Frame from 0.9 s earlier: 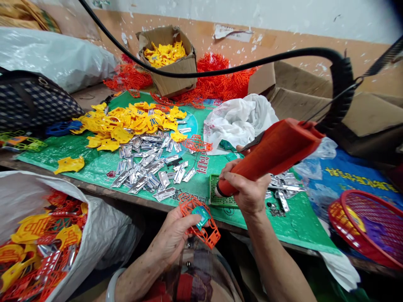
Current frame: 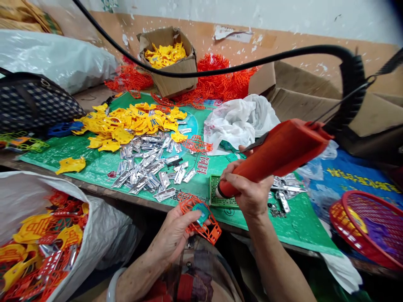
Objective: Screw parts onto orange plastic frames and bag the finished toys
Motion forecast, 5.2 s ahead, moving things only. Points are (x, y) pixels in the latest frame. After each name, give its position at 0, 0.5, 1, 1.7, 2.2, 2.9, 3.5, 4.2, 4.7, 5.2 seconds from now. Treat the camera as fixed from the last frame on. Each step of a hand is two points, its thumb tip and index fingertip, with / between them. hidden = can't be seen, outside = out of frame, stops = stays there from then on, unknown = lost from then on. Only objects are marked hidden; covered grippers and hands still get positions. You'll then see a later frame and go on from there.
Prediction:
orange electric screwdriver: (277, 153) (296, 184) (283, 188) (294, 212) (305, 132) (290, 90) stops
orange plastic frame with teal insert: (202, 219) (201, 218) (201, 218) (198, 218) (202, 214) (208, 215) (205, 218) (202, 203) (201, 211) (191, 203)
silver plastic side panel: hidden hidden hidden hidden hidden hidden hidden (219, 216) (209, 209) (215, 201)
left hand: (203, 210)/(204, 205) (204, 209)/(204, 205) (203, 209)/(204, 206) (206, 211)/(205, 213) (200, 208)/(207, 202) (206, 212)/(204, 205) (203, 212)/(202, 205) (208, 210)/(206, 196) (207, 217)/(210, 207) (187, 205)/(192, 200)
right hand: (226, 173)/(231, 174) (239, 207)/(256, 171) (230, 214)/(244, 179) (215, 223)/(224, 204) (244, 157)/(253, 154) (267, 199)/(255, 190) (259, 192)/(262, 191) (218, 222)/(211, 222) (210, 213)/(213, 198) (217, 204)/(216, 186)

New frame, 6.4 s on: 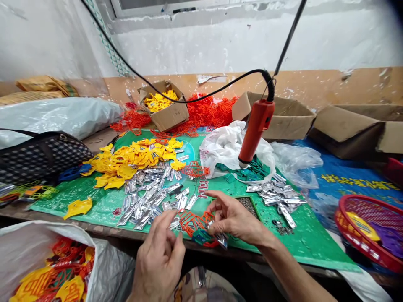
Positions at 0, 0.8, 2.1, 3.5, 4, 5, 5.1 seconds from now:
orange plastic frame with teal insert: (198, 229) (188, 224) (196, 217) (201, 224) (201, 225) (203, 220) (203, 221)
silver plastic side panel: (219, 237) hidden (203, 224) (202, 244) (203, 245) (200, 235) (200, 235)
left hand: (179, 230)/(179, 209) (195, 228)/(200, 244) (187, 223)/(190, 224) (197, 251)/(205, 241) (197, 248)/(205, 241) (188, 242)/(198, 240) (189, 242)/(198, 240)
right hand: (208, 233)/(202, 195) (196, 237)/(184, 205) (214, 226)/(207, 229) (217, 246)/(208, 244) (217, 246)/(209, 239) (218, 241)/(207, 232) (217, 240)/(208, 233)

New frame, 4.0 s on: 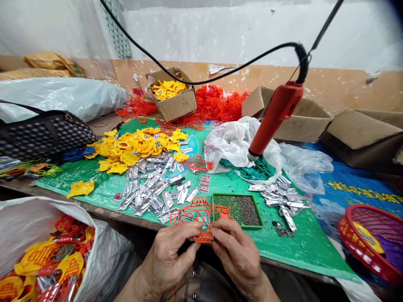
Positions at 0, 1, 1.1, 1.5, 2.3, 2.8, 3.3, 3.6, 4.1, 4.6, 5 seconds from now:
orange electric screwdriver: (275, 117) (275, 117) (275, 117) (275, 117) (275, 117) (275, 117) (264, 121) (268, 167) (268, 171) (269, 172) (272, 172)
orange plastic frame with teal insert: (200, 218) (203, 214) (203, 214) (203, 214) (194, 262) (188, 243) (189, 240) (192, 232) (200, 218) stops
silver plastic side panel: (201, 237) (199, 227) (199, 227) (200, 235) (202, 253) (190, 227) (189, 230) (194, 221) (198, 215) stops
left hand: (195, 240)/(204, 234) (186, 233)/(197, 232) (187, 233)/(197, 233) (189, 231)/(199, 229) (206, 267)/(208, 279) (193, 235)/(198, 240) (196, 236)/(202, 234) (201, 226)/(208, 223) (202, 218)/(209, 215) stops
right hand: (215, 240)/(208, 233) (216, 235)/(206, 226) (215, 234)/(207, 227) (216, 233)/(208, 227) (200, 261)/(202, 255) (290, 148)/(319, 123) (238, 140)/(236, 131) (238, 184)/(241, 177) (235, 194)/(240, 190) (234, 197)/(239, 191) (237, 197)/(241, 186)

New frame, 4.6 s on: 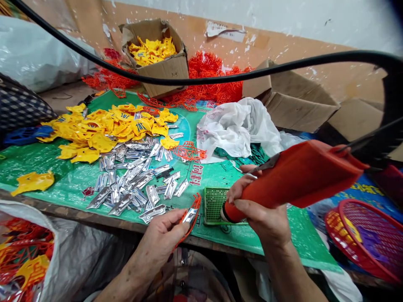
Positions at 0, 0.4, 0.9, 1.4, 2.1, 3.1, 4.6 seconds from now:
orange electric screwdriver: (291, 180) (295, 180) (294, 183) (313, 176) (288, 172) (302, 184) (286, 188)
silver plastic side panel: (190, 216) (190, 217) (192, 216) (194, 215) (192, 215) hidden (190, 205)
right hand: (233, 201)/(239, 192) (236, 201)/(242, 186) (231, 202)/(239, 188) (253, 192)/(268, 153) (228, 193)/(245, 147) (232, 200)/(257, 153) (220, 207)/(234, 175)

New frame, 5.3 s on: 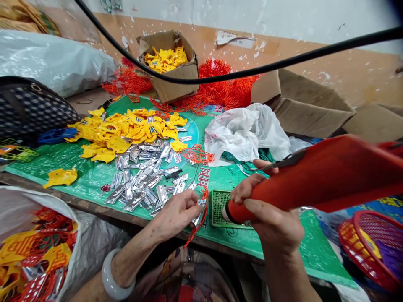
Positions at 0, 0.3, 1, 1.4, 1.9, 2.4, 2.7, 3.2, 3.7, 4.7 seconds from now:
orange electric screwdriver: (312, 180) (309, 188) (282, 195) hidden hidden hidden hidden (304, 172) (309, 92) (309, 92)
orange plastic frame with teal insert: (200, 217) (200, 218) (197, 221) (197, 223) (196, 225) (195, 227) (195, 218) (202, 229) (190, 222) (186, 208)
silver plastic side panel: (199, 211) (202, 211) (201, 212) (201, 211) (200, 211) (198, 211) (197, 211) (201, 231) (188, 238) hidden
right hand: (244, 199)/(255, 166) (249, 200)/(267, 159) (234, 208)/(251, 166) (235, 213)/(252, 166) (213, 217)/(224, 195) (210, 220)/(226, 182) (238, 209)/(262, 163) (249, 177)/(269, 159) (229, 175)/(256, 151) (194, 188)/(192, 195)

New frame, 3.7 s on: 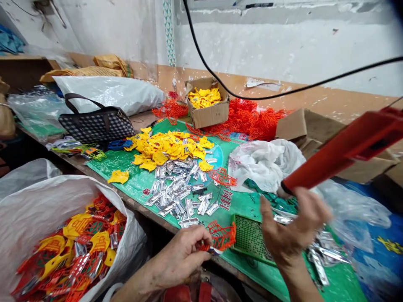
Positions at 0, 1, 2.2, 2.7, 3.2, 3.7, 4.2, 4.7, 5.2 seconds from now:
orange plastic frame with teal insert: (219, 236) (213, 223) (213, 205) (211, 207) (214, 206) (219, 209) (223, 210) (230, 221) (228, 220)
silver plastic side panel: (216, 250) hidden hidden hidden hidden hidden hidden (224, 205) (222, 207)
silver plastic side panel: hidden hidden (217, 204) (209, 216) (216, 216) (218, 223) (223, 223) hidden hidden
left hand: (207, 257)/(212, 256) (192, 232)/(203, 234) (217, 210)/(220, 204) (212, 209)/(217, 205) (218, 212)/(221, 209) (216, 210)/(223, 207) (220, 226)/(230, 231) (221, 241)/(238, 237) (224, 241)/(235, 243)
right hand: (257, 200)/(284, 185) (220, 206)/(217, 212) (219, 215)/(216, 198) (212, 230)/(210, 205) (215, 224)/(212, 209) (219, 224)/(226, 228) (225, 230)/(224, 232) (235, 243)/(227, 244) (235, 243)/(226, 232)

